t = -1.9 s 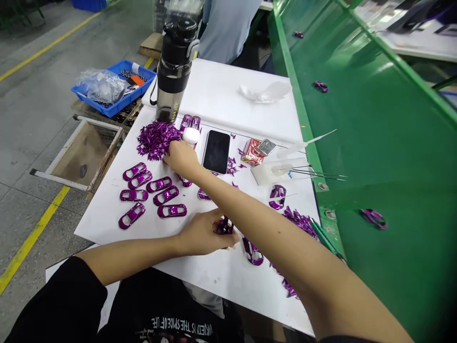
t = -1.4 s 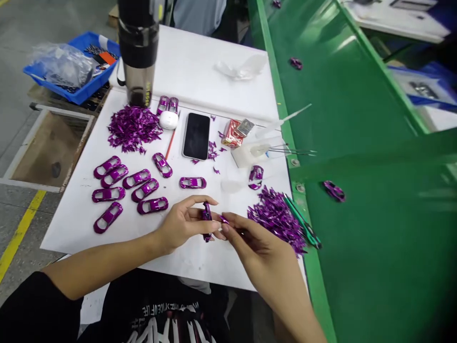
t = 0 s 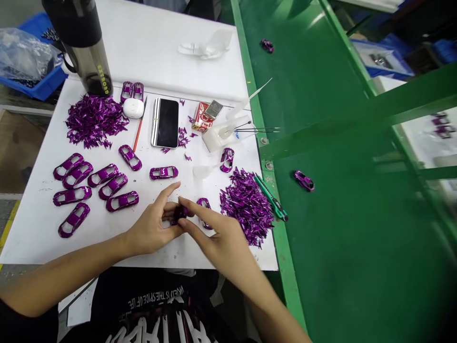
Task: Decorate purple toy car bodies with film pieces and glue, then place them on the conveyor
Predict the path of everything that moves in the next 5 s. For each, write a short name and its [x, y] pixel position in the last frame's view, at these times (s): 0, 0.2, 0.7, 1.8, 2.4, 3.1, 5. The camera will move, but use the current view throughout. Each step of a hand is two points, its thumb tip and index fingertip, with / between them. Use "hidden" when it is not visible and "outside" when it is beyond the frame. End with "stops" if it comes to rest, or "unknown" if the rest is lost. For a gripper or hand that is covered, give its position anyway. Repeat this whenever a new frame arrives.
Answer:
purple toy car body: [179, 214] [173, 207] [170, 207] [170, 206] [176, 202] [365, 283] [365, 283]
purple toy car body: [303, 179] [303, 179] [303, 179] [303, 179] [303, 179] [326, 223] [170, 190]
thin metal applicator rod: [257, 131] [257, 131] [241, 193] hidden [258, 130] stops
left hand: [189, 227]/[184, 186] [187, 215]/[184, 198] [170, 210]/[175, 206] [179, 210]/[179, 203] [179, 199]/[185, 184] [195, 213]/[196, 205] [188, 201]/[180, 179]
right hand: [189, 216]/[181, 204] [254, 144]/[250, 142] [280, 188]/[283, 173] unknown

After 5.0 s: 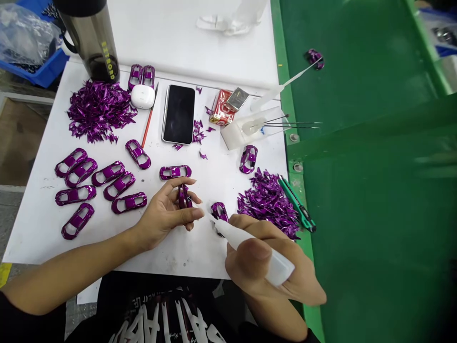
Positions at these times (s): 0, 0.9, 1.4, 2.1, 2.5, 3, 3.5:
purple toy car body: [184, 198] [182, 198] [184, 214] [185, 216] [182, 215] [187, 235] [166, 292]
white glue bottle with thin nozzle: hidden [307, 213] [229, 173] stops
small purple film piece: hidden hidden [246, 195] [201, 209] [192, 206] hidden hidden
left hand: [205, 212]/[193, 182] [203, 210]/[193, 183] [208, 224]/[193, 196] [194, 202]/[194, 198] [192, 200]/[193, 196] [187, 244]/[196, 215] [178, 318]/[171, 307]

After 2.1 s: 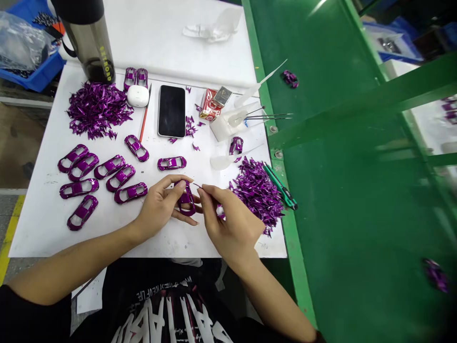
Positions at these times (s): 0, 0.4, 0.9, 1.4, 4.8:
purple toy car body: [186, 197] [183, 196] [189, 210] [169, 274] [183, 183]
white glue bottle with thin nozzle: [221, 163] [221, 163] [221, 163] [221, 163] [242, 151]
left hand: [193, 182]/[192, 183] [191, 182]/[191, 181] [190, 218]/[195, 195] [184, 295]/[177, 286] [199, 192]/[191, 171]
right hand: [207, 193]/[198, 191] [200, 197]/[186, 186] [186, 215]/[183, 205] [167, 277]/[161, 267] [235, 141]/[236, 145]

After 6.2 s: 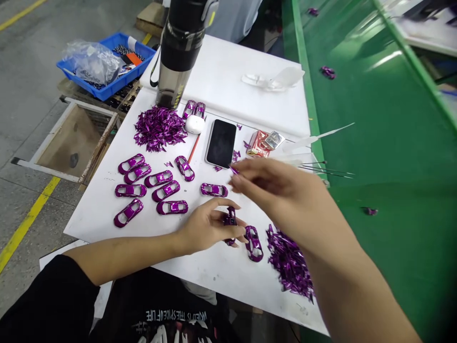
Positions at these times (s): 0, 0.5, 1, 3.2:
purple toy car body: [230, 225] [238, 232] [240, 226] [231, 236]
thin metal applicator rod: [327, 171] [327, 171] [327, 171] [387, 198]
small purple film piece: [234, 171] [254, 233] [249, 224] hidden
left hand: [254, 236]/[239, 212] [258, 243]/[248, 219] [254, 244]/[244, 216] [234, 239]/[241, 235]
right hand: [230, 178]/[231, 171] [263, 240]/[251, 230] [249, 233]/[244, 223] outside

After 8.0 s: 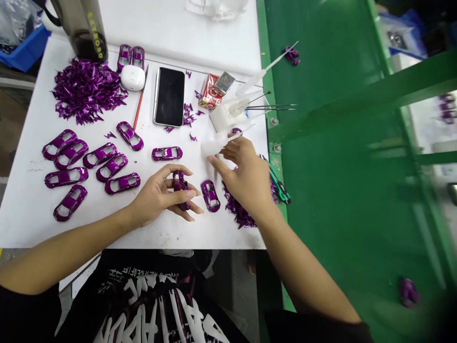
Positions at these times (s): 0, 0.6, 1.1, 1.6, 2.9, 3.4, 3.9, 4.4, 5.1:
purple toy car body: [181, 190] [181, 192] [186, 194] [181, 189] [148, 265] [131, 260] [135, 231] [153, 210] [148, 201]
small purple film piece: hidden [234, 197] [226, 189] [189, 179] hidden [161, 226] [176, 212] [184, 211] [173, 216]
left hand: [200, 192]/[190, 176] [202, 197]/[192, 176] [192, 177]/[198, 176] [188, 174]/[190, 177] [166, 287]/[166, 279] [143, 266]/[146, 222] [132, 224]/[152, 207] [156, 201]/[160, 188] [168, 215]/[169, 210]
right hand: [216, 156]/[223, 149] [241, 198]/[235, 197] [232, 188]/[232, 179] [195, 188]/[187, 183] [137, 277]/[140, 258] [159, 230]/[166, 221] [176, 214]/[181, 205] [189, 214]/[190, 211] [173, 223]/[176, 215]

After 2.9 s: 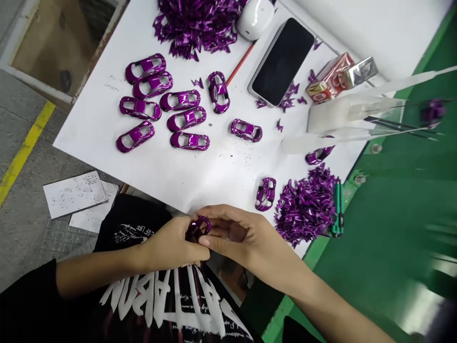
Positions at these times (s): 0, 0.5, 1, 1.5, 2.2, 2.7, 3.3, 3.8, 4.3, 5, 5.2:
purple toy car body: [199, 229] [185, 216] [207, 191] [233, 178] [232, 166] [234, 175] [238, 169] [233, 179] [205, 216] stops
small purple film piece: hidden [227, 198] [246, 192] [273, 194] [265, 193] [257, 171] hidden hidden hidden hidden hidden
left hand: [205, 254]/[208, 248] [216, 227]/[203, 189] [226, 181]/[224, 176] [255, 169]/[244, 159] [254, 190]/[253, 186] [234, 159]/[230, 162] [250, 164]/[242, 162] [238, 168]/[240, 166] [211, 250]/[218, 191] [210, 238]/[218, 196] [212, 234]/[220, 195]
right hand: [199, 235]/[196, 219] [229, 201]/[231, 196] [250, 194]/[253, 187] [277, 200]/[286, 196] [263, 201]/[270, 194] [259, 179]/[263, 171] [253, 182]/[271, 160] [231, 182]/[252, 159] [201, 223]/[214, 201] [213, 212]/[215, 208] [216, 212]/[217, 209]

